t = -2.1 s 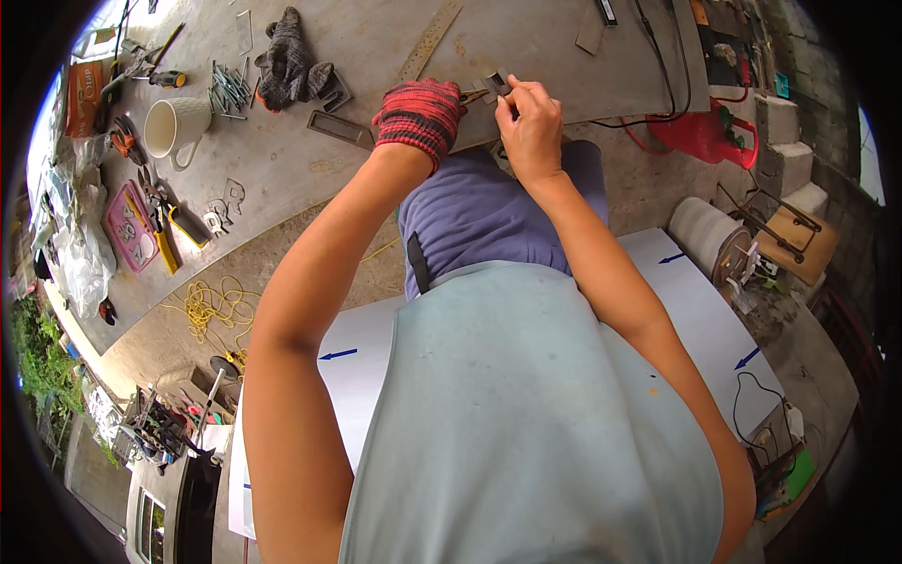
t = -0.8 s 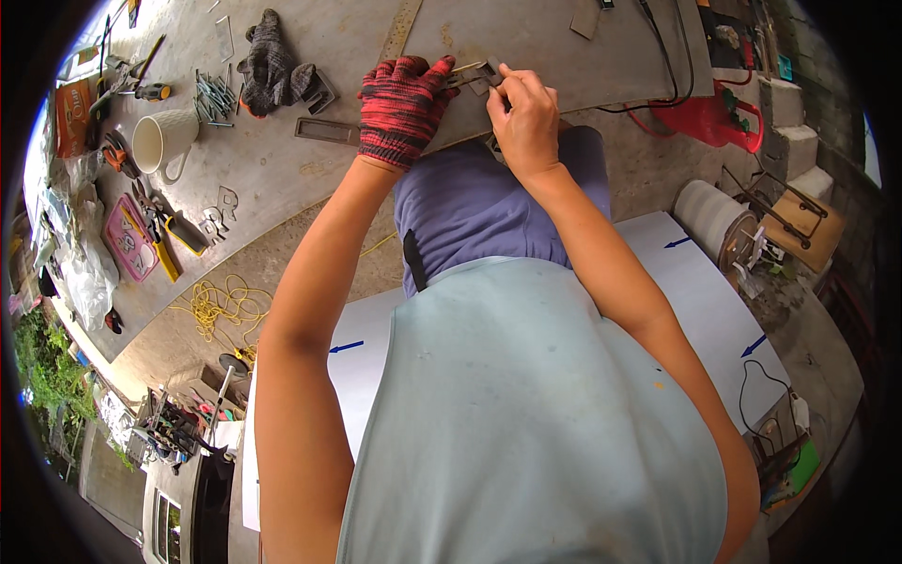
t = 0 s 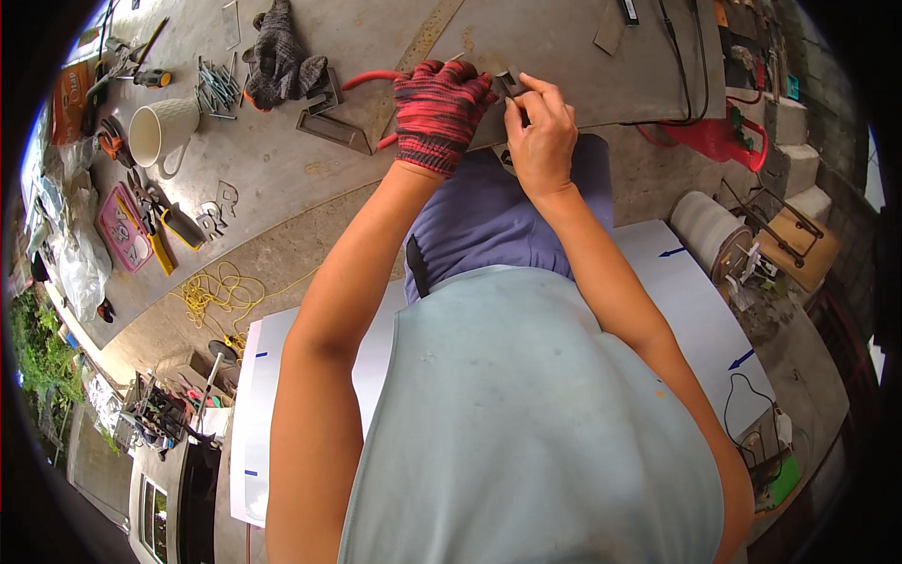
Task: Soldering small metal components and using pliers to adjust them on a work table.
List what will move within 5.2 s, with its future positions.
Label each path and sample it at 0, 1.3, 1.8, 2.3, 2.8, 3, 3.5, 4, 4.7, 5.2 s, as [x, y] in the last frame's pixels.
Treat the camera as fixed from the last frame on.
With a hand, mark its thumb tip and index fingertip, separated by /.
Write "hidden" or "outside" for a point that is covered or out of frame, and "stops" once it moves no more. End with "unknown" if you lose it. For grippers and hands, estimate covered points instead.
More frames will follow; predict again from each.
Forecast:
red-handled needle-nose pliers: [423, 78] [429, 84] [430, 82] [430, 81] [467, 82] [471, 85] [471, 83] [473, 84] [467, 89] [471, 99]
left hand: [485, 100]/[482, 79] [475, 103]/[489, 82] [440, 102]/[424, 64] [430, 93]/[419, 75] [460, 99]/[455, 79] [463, 102]/[459, 82] [464, 97]/[463, 75] [458, 99]/[463, 74] [457, 105]/[462, 80] [460, 116]/[469, 88]
right hand: [512, 104]/[517, 106] [513, 98]/[517, 97] [509, 96]/[513, 94] [509, 95]/[513, 94] [508, 96]/[513, 96] [506, 99]/[510, 93] [507, 97]/[512, 97] [507, 103]/[516, 101] [570, 101]/[572, 90] [558, 102]/[560, 89]

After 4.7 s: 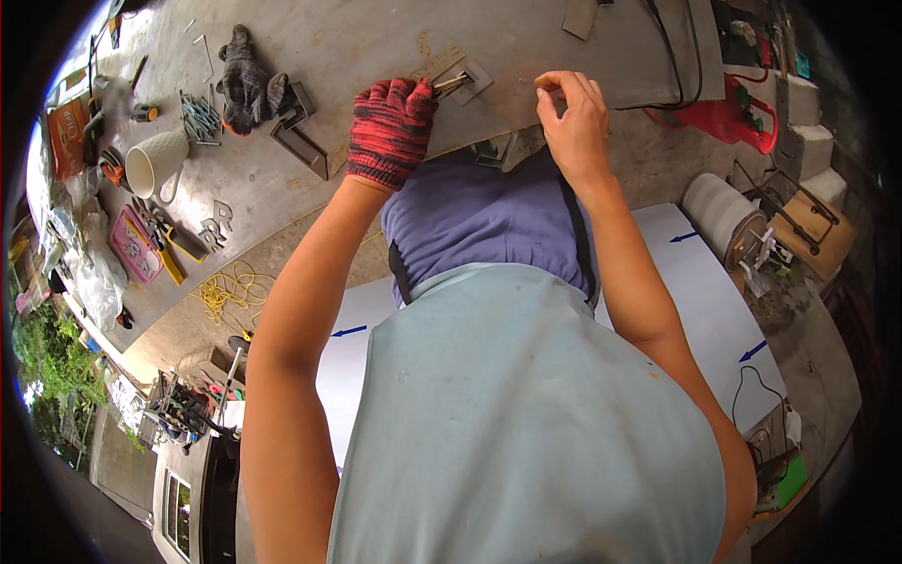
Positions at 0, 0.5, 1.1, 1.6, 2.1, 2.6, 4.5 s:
red-handled needle-nose pliers: [437, 90] [441, 101] [446, 99] [447, 97] [456, 110] [569, 181] [543, 139]
small bent metal bracket: [467, 80] [470, 87] [474, 86] [467, 87] [472, 81] [468, 82] [484, 96]
left hand: [429, 107]/[430, 83] [432, 119]/[436, 91] [437, 119]/[441, 92] [453, 111]/[437, 91] [449, 118]/[442, 103] [462, 103]/[424, 75] [480, 98]/[453, 48]
right hand: [544, 93]/[545, 81] [531, 95]/[532, 82] [516, 93]/[504, 65] [465, 147]/[471, 120] [462, 166]/[470, 125] [560, 187]/[531, 157] [543, 159]/[562, 146]

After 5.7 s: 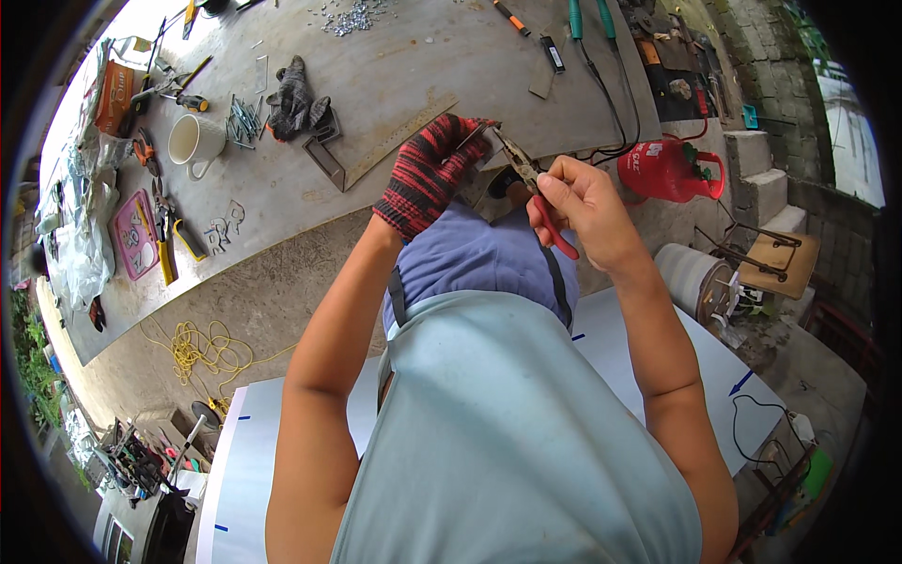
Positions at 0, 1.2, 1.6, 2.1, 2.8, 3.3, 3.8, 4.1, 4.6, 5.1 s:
red-handled needle-nose pliers: [531, 178] [521, 201] [523, 199] [522, 189] [527, 182] [532, 184] stops
small bent metal bracket: [483, 140] [475, 171] [479, 173] [481, 163] [488, 156] stops
left hand: [481, 149]/[482, 134] [456, 172]/[474, 149] [464, 174]/[482, 142] [475, 177]/[479, 135] [498, 183]/[484, 136] [476, 173]/[483, 147] stops
right hand: [540, 177]/[545, 198] [530, 199]/[540, 220] [530, 201]/[543, 220] [532, 195]/[545, 213] [536, 189]/[546, 209] [543, 193]/[555, 211] stops

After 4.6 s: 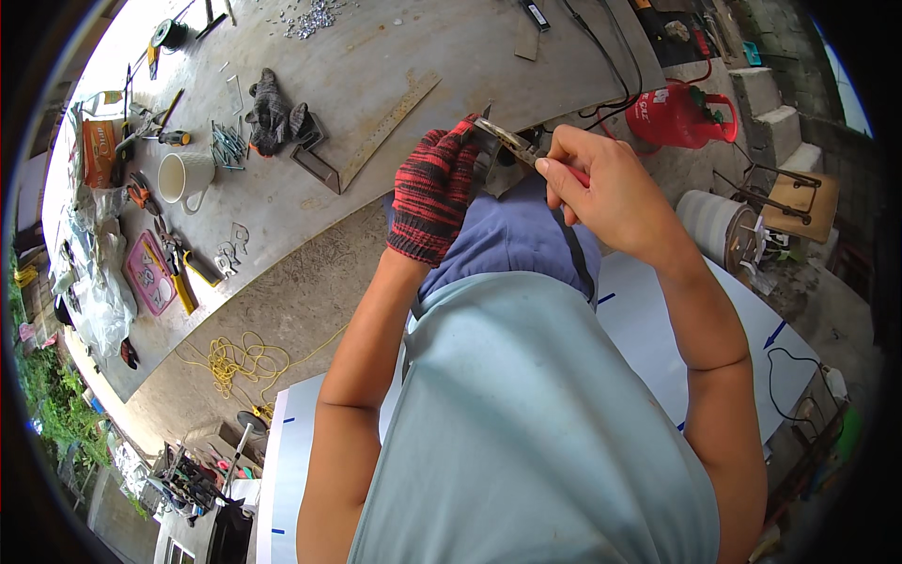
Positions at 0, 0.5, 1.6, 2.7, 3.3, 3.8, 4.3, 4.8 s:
red-handled needle-nose pliers: [528, 154] [530, 153] [537, 155] [542, 157] [539, 152] [498, 117] [496, 114] [430, 131]
small bent metal bracket: [483, 131] [482, 129] [487, 125] [487, 127] [461, 116] [458, 100] stops
left hand: [470, 152]/[477, 119] [468, 151]/[472, 120] [477, 146]/[473, 125] [476, 145]/[473, 125] [459, 130]/[452, 114] [458, 112]/[440, 96] [455, 134]/[446, 114] [451, 128]/[435, 104]
right hand: [542, 165]/[559, 181] [543, 161]/[559, 181] [549, 160]/[566, 180] [553, 160]/[570, 180] [548, 155]/[558, 173] [486, 132]/[501, 115] [488, 122]/[499, 117] [439, 150]/[446, 126]

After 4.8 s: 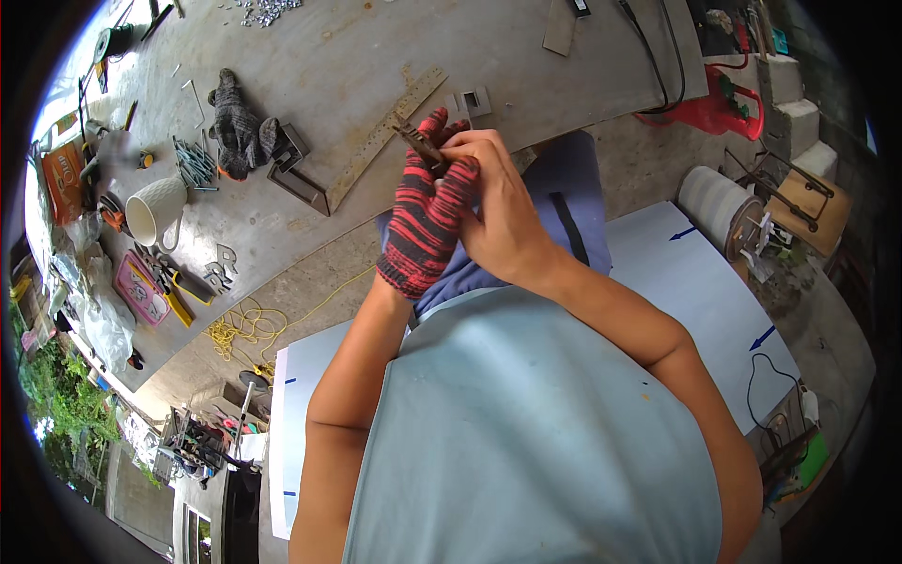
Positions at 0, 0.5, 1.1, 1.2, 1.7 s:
red-handled needle-nose pliers: [434, 157] [396, 129] [415, 126] [415, 126] [423, 121]
left hand: [461, 159]/[439, 113] [410, 134]/[382, 116] [425, 140]/[418, 107] stops
right hand: [445, 184]/[454, 151] [471, 135]/[489, 116] [477, 137]/[488, 137] stops

